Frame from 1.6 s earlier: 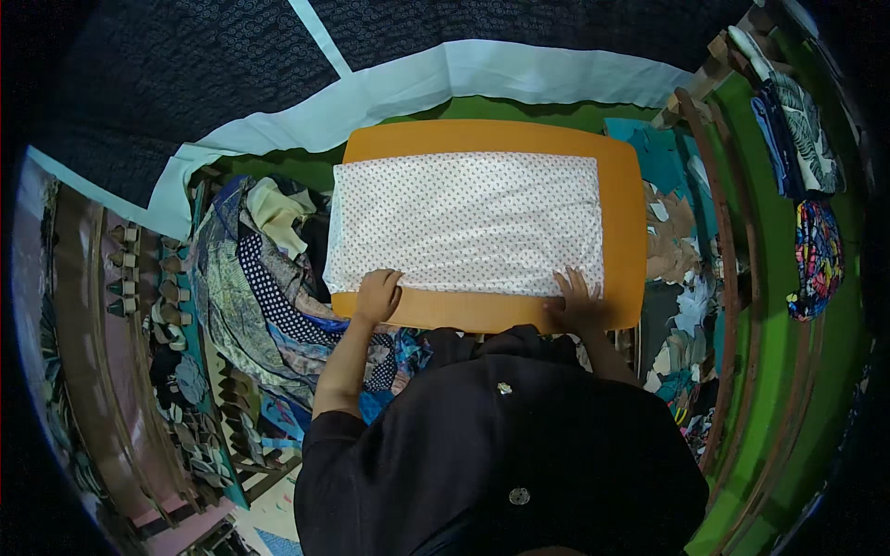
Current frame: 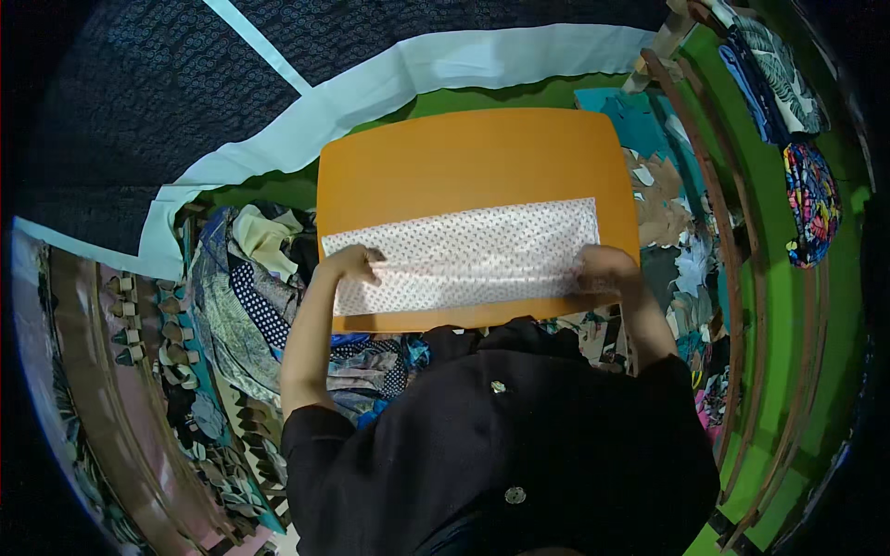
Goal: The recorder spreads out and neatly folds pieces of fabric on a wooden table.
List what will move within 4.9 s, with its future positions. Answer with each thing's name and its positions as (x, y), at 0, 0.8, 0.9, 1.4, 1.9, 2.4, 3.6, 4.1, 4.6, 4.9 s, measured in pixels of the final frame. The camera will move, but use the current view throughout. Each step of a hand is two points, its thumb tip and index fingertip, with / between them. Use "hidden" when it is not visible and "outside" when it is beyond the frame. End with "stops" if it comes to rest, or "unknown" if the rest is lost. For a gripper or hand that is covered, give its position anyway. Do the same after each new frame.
white polka-dot fabric: (466, 259) (458, 249) (458, 249) (462, 249) (464, 241) (438, 244) (423, 256) (417, 256) stops
left hand: (377, 284)/(377, 269) (442, 280)/(441, 253) (445, 273)/(442, 245) (447, 273)/(443, 244) (481, 259)/(479, 231) (471, 227)/(470, 211) (475, 269)/(487, 273) (460, 273)/(457, 251) (425, 262)/(438, 250) (413, 251)/(434, 241)
right hand: (589, 292)/(574, 275) (548, 260)/(551, 235) (551, 260)/(556, 236) (595, 266)/(612, 277) (586, 236)/(580, 227) (506, 266)/(507, 231) (496, 272)/(495, 263) (454, 224)/(466, 200) (468, 221)/(474, 200) (440, 275)/(441, 246)

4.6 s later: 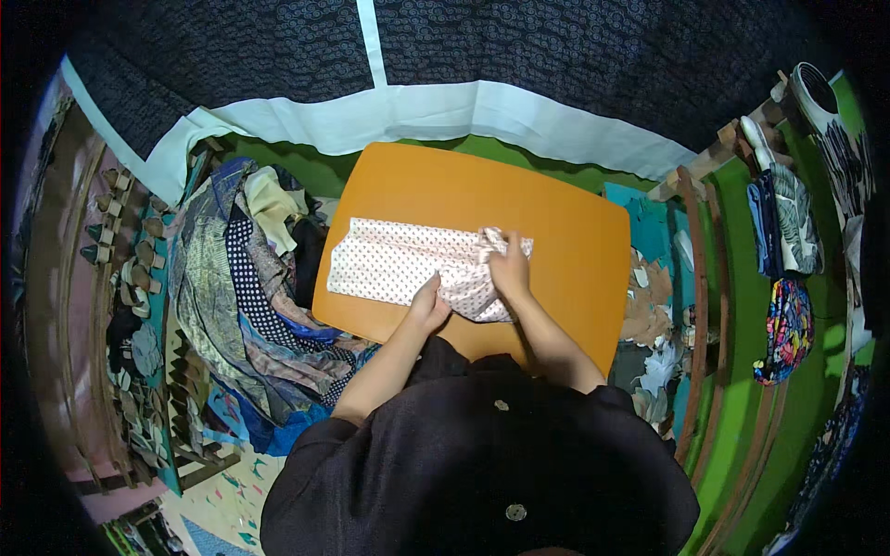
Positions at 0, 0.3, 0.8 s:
left hand: (437, 275)/(452, 268) (431, 260)/(453, 259) (464, 279)/(452, 253)
right hand: (496, 250)/(507, 234) (449, 291)/(457, 266) (507, 284)/(520, 274)

